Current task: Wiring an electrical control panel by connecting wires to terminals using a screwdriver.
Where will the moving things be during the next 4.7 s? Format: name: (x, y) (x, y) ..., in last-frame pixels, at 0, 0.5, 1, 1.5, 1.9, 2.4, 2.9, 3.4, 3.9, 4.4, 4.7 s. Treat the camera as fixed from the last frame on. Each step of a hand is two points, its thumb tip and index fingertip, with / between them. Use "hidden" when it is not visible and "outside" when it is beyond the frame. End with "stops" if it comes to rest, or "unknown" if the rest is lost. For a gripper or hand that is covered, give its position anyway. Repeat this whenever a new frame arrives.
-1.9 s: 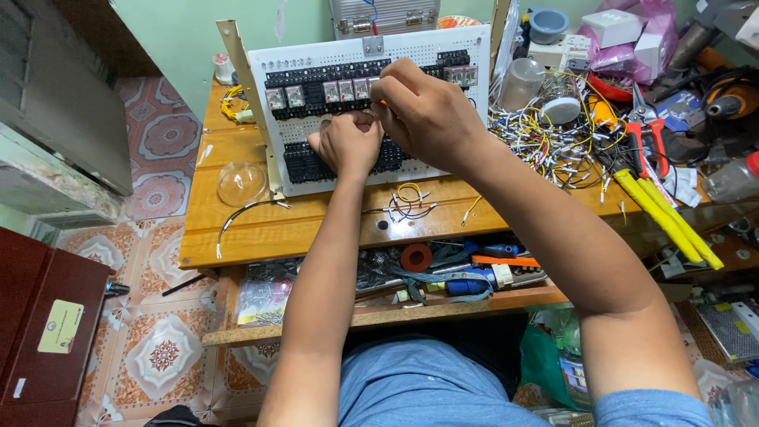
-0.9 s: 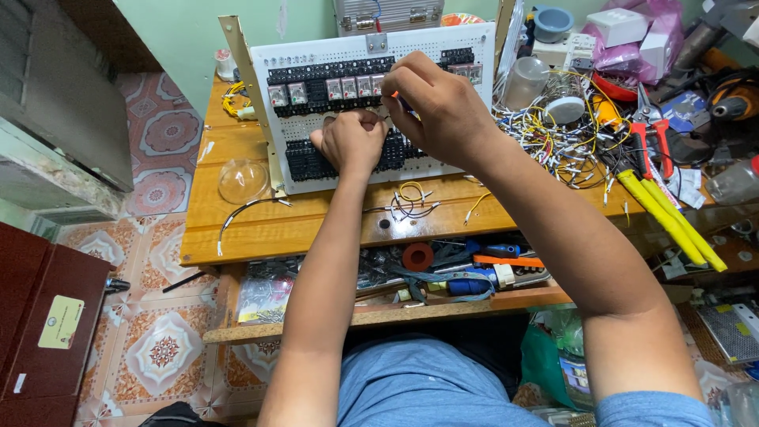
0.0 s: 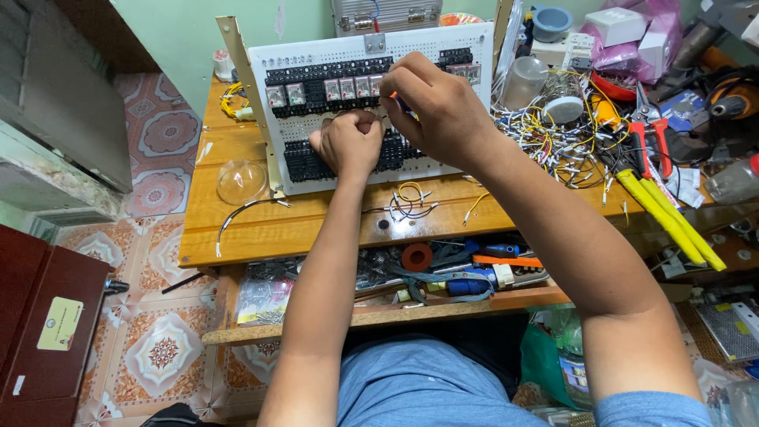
orange and blue screwdriver: (396, 98) (397, 97) (396, 99) (386, 111) hidden hidden hidden hidden (413, 132) (429, 138) (440, 140)
right hand: (386, 97)/(388, 89) (387, 97)/(387, 90) (386, 97)/(386, 91) (380, 112)/(391, 94) (375, 130)/(381, 97) (369, 118)/(385, 100) (383, 114)/(383, 103) (376, 118)/(391, 115) (414, 136)/(424, 125) (440, 136)/(451, 127) (459, 130)/(468, 126)

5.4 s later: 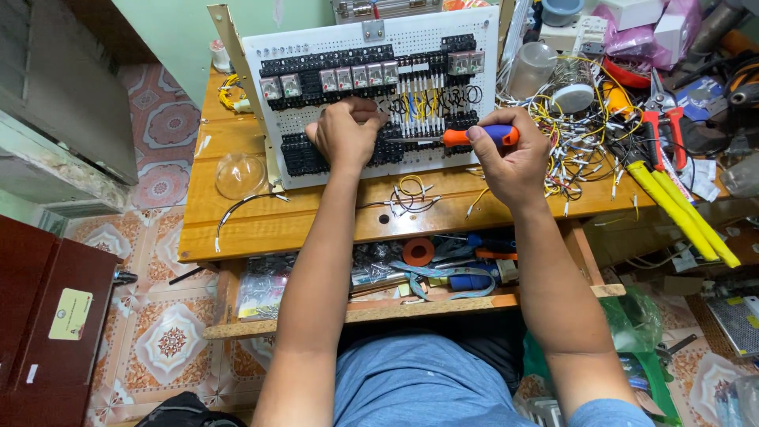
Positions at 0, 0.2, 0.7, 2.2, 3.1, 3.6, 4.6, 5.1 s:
orange and blue screwdriver: (453, 138) (452, 139) (442, 141) (451, 143) (398, 144) (398, 129) (425, 126) (423, 128)
right hand: (475, 126)/(482, 124) (473, 128)/(482, 127) (458, 140)/(469, 137) (470, 140)/(481, 138) (405, 162)/(397, 157) (403, 151)/(383, 139) (412, 138)/(403, 137) (411, 144)/(407, 145)

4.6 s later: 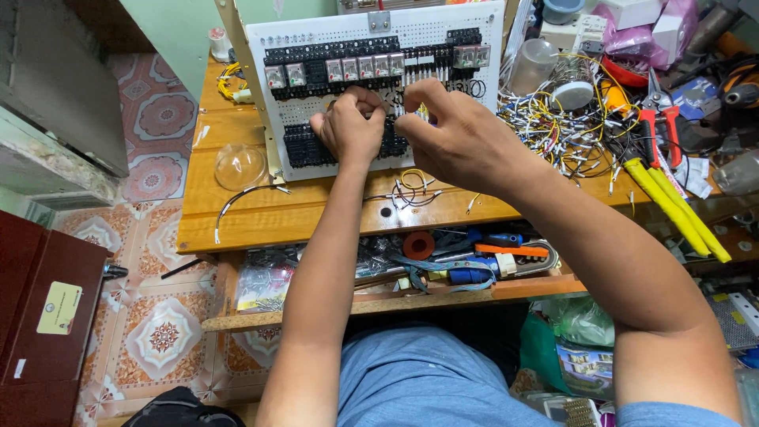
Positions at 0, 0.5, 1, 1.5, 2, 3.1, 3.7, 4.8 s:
orange and blue screwdriver: (431, 120) (428, 122) (427, 125) (416, 125) (419, 125) hidden (402, 134) (448, 98)
right hand: (417, 132)/(409, 130) (416, 137)/(412, 138) (414, 138)/(414, 141) (412, 139)/(413, 142) (419, 150)/(408, 145) (392, 158)/(405, 140) (386, 154)/(403, 143) (419, 90)/(439, 85)

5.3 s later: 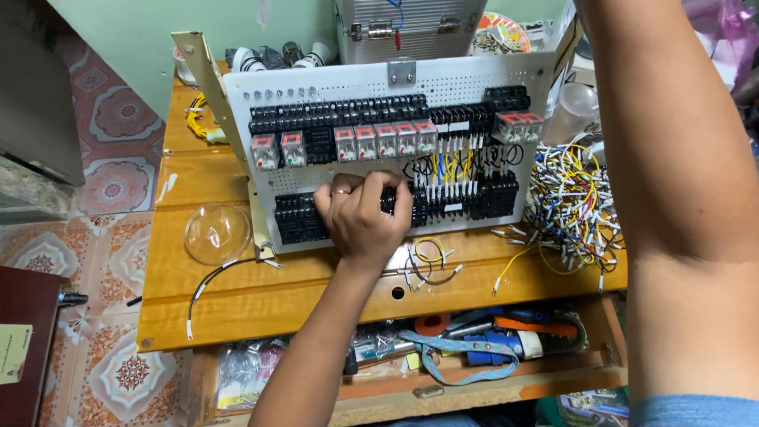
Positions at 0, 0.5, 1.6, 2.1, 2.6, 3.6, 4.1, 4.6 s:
orange and blue screwdriver: hidden hidden hidden hidden (610, 102) (598, 260) (607, 260) (571, 279)
left hand: (396, 185)/(394, 190) (394, 185)/(393, 190) (396, 188)/(397, 195) (397, 189)/(393, 192) (401, 179)/(388, 178) (394, 182)/(389, 172) (394, 184)/(387, 174) (404, 214)/(404, 207)

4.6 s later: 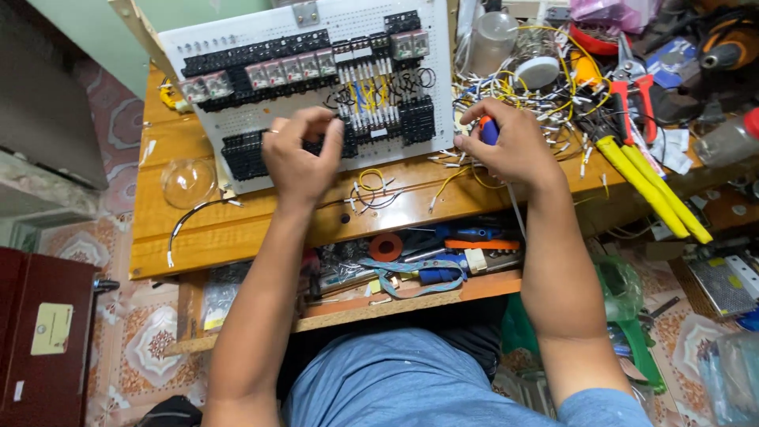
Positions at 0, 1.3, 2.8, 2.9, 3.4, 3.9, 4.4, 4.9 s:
orange and blue screwdriver: (503, 172) (432, 205) (433, 199) stops
short looped yellow wire: (371, 180) (381, 182) (384, 174) (384, 174) (381, 178) (378, 173) (381, 179) (375, 202)
left hand: (338, 124)/(334, 116) (386, 181)/(387, 173) (378, 175)/(382, 174) (376, 174)/(381, 174) (377, 177)/(383, 178) (378, 173)/(379, 170) (381, 178)/(388, 184) (379, 180)/(384, 189)
right hand: (465, 140)/(463, 121) (391, 177)/(393, 179) (394, 168)/(393, 160) (393, 171)/(392, 163) (389, 173)/(388, 165) (397, 164)/(393, 158) (398, 167)/(396, 156) (393, 175)/(392, 173)

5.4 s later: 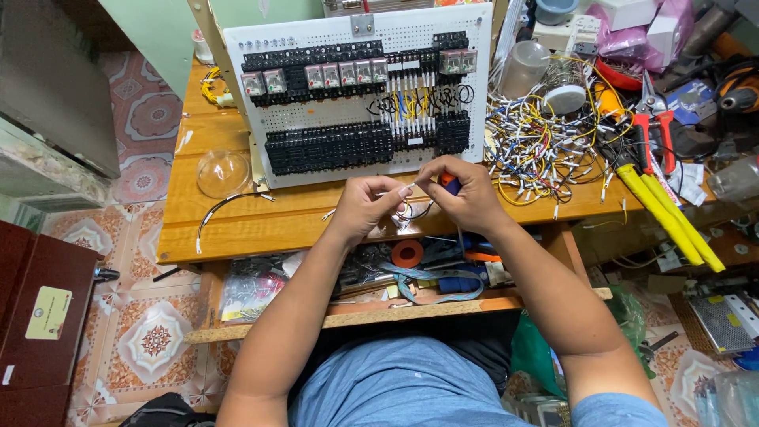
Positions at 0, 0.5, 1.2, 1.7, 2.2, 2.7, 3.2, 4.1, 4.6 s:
short looped yellow wire: (406, 193) (410, 190) (409, 186) (410, 183) (409, 185) (406, 189) (358, 115) (354, 106) (352, 106)
left hand: (409, 192)/(409, 190) (411, 193)/(413, 190) (410, 188)/(413, 183) (410, 188)/(410, 182) (404, 186)/(404, 181) (410, 193)/(409, 189) (349, 115)/(345, 113) (360, 105)/(355, 104) (357, 104)/(354, 104)
right hand: (424, 184)/(421, 179) (423, 182)/(418, 175) (416, 179)/(414, 176) (421, 176)/(420, 174) (415, 179)/(414, 176) (415, 183)/(410, 177) (425, 171)/(421, 164) (420, 178)/(418, 175) (417, 180)/(414, 177)

